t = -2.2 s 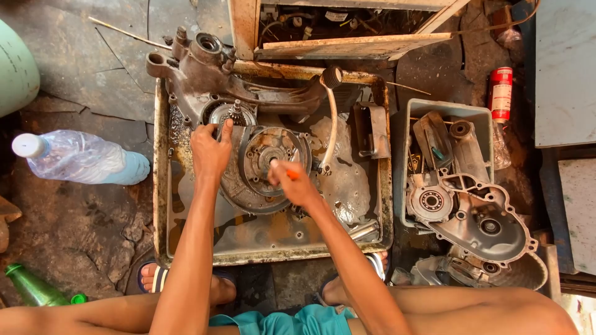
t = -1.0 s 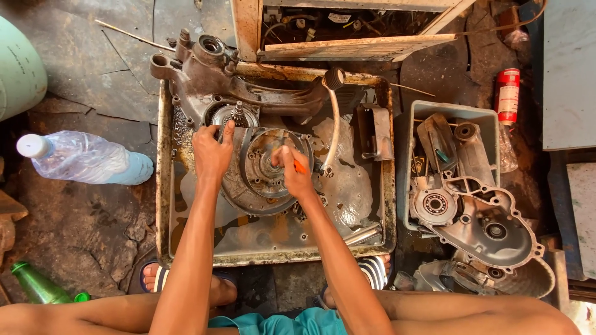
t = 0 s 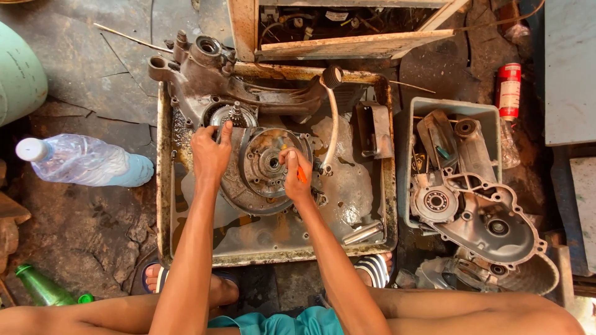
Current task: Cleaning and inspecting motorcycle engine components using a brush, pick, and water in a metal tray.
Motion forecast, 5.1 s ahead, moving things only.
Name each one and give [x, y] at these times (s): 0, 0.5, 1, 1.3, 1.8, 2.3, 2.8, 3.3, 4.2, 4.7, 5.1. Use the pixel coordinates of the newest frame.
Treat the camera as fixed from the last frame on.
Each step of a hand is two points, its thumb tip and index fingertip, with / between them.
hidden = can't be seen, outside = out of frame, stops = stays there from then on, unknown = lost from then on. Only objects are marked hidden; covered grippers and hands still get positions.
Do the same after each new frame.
orange-handled brush: [296, 166] [300, 165] [307, 169] [293, 168] [309, 167] [304, 165] [313, 167] [325, 182] [332, 180] [314, 170] [306, 185]
right hand: [295, 149]/[279, 163] [295, 152]/[282, 165] [306, 155]/[289, 165] [289, 158]/[277, 167] [313, 148]/[299, 164] [299, 153]/[290, 166] [309, 155]/[296, 165] [333, 173]/[331, 190] [344, 175]/[327, 189] [308, 158]/[298, 170] [306, 170]/[299, 187]

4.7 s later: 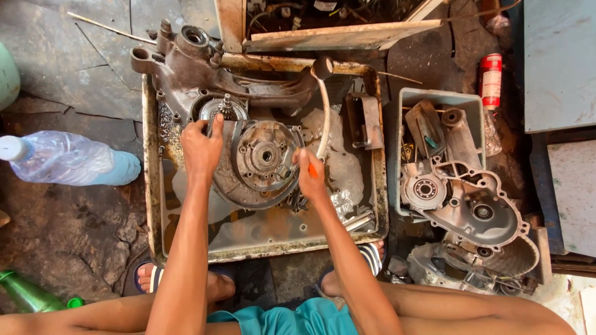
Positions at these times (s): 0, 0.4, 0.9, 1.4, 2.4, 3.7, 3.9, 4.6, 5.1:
orange-handled brush: [308, 163] [300, 178] [311, 166] [311, 155] [330, 174] [302, 180] [287, 190] [288, 189] [300, 157]
right hand: [302, 151]/[292, 163] [300, 163]/[293, 180] [310, 151]/[305, 170] [307, 144]/[301, 163] [348, 158]/[331, 176] [302, 165]/[294, 186] [278, 178]/[276, 196] [283, 177]/[281, 199] [292, 146]/[292, 163]

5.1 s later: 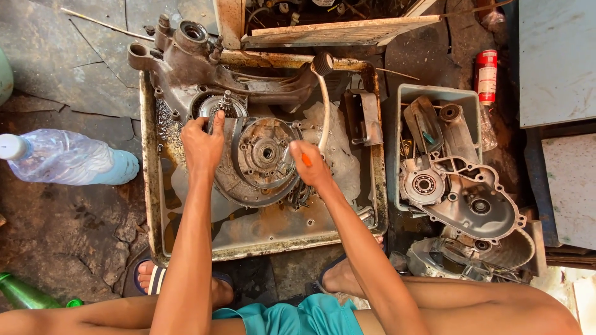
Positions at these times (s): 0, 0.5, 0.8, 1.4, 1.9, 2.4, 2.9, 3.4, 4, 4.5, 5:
orange-handled brush: [301, 154] [292, 177] [282, 183] [294, 185] [282, 165] [279, 161] [276, 163] [282, 148] [278, 148] [280, 153] [277, 157]
right hand: [292, 143]/[292, 161] [285, 161]/[285, 186] [273, 168]/[275, 189] [287, 169]/[287, 193] [288, 150]/[279, 171] [275, 145]/[269, 168] [268, 144]/[269, 169] [291, 134]/[283, 156] [286, 132]/[276, 153] [284, 136]/[274, 157] [262, 143]/[269, 168]

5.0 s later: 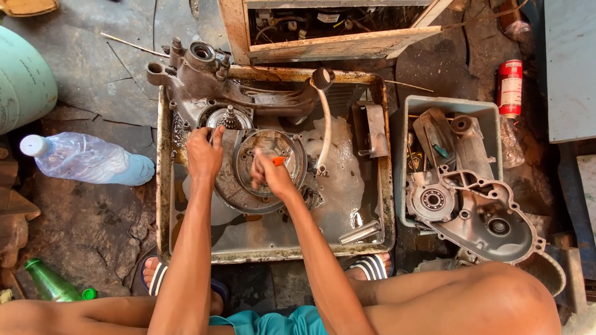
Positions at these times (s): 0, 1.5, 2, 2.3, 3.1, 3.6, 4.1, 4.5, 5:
orange-handled brush: [271, 162] [317, 173] [335, 144] [334, 146] [360, 171] [376, 177] [334, 170] [313, 162] [304, 152]
round crankcase half with kick-start lever: [265, 167] [263, 169] [264, 170] [264, 169] [280, 170] [297, 183] [271, 198] [257, 194] [253, 189]
left hand: [222, 127]/[214, 136] [221, 127]/[213, 138] [223, 129]/[214, 146] [222, 129]/[218, 144] [243, 131]/[238, 135] [255, 153]/[252, 155] [215, 186]/[224, 193] [201, 188]/[212, 196] [194, 184]/[206, 192]
right hand: [256, 148]/[263, 173] [335, 165]/[313, 165] [322, 134]/[332, 133] [329, 136]/[324, 138] [357, 150]/[350, 153] [373, 156]/[366, 158] [322, 152]/[320, 155] [301, 141]/[298, 146] [292, 132]/[289, 135]

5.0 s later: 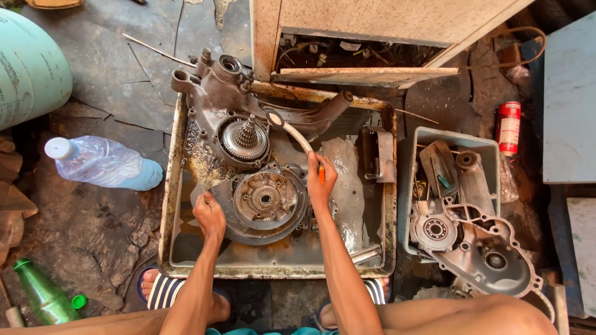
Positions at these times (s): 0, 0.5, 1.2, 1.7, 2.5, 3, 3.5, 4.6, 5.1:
orange-handled brush: [321, 173] [323, 170] [326, 174] [323, 175] [322, 174] [322, 184] [321, 182] [353, 240] [357, 246]
left hand: [204, 193]/[213, 201] [206, 191]/[213, 200] [213, 191]/[218, 198] [203, 193]/[212, 198] [204, 188]/[213, 198] [201, 190]/[196, 185] [286, 106]/[272, 105] [290, 116]/[283, 113] [285, 119]/[282, 121]
right hand: [311, 153]/[307, 155] [311, 155]/[308, 161] [315, 159]/[311, 164] [311, 155]/[305, 166] [314, 161]/[310, 170] [312, 170]/[311, 178] [312, 169]/[311, 175] [353, 232]/[356, 231] [353, 237]/[353, 237]

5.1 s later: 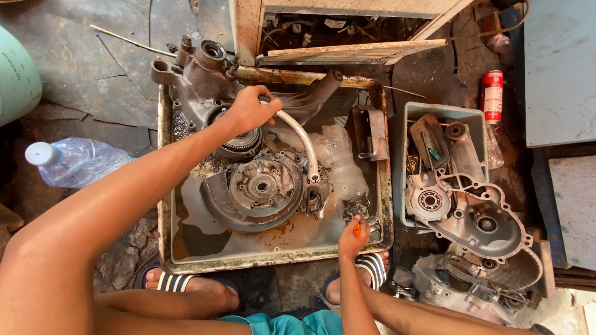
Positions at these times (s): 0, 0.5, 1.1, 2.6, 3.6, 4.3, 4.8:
orange-handled brush: [359, 225] [358, 226] [357, 222] [268, 201] [270, 214] [320, 228] [307, 237]
left hand: [279, 106]/[275, 108] [282, 131]/[262, 118] [271, 121]/[256, 117] [279, 124]/[259, 114] stops
right hand: [354, 217]/[354, 217] [353, 215]/[354, 217] [356, 210]/[348, 210] [257, 189]/[252, 185] [261, 208]/[257, 214] [328, 221]/[315, 219] [304, 230]/[304, 232]

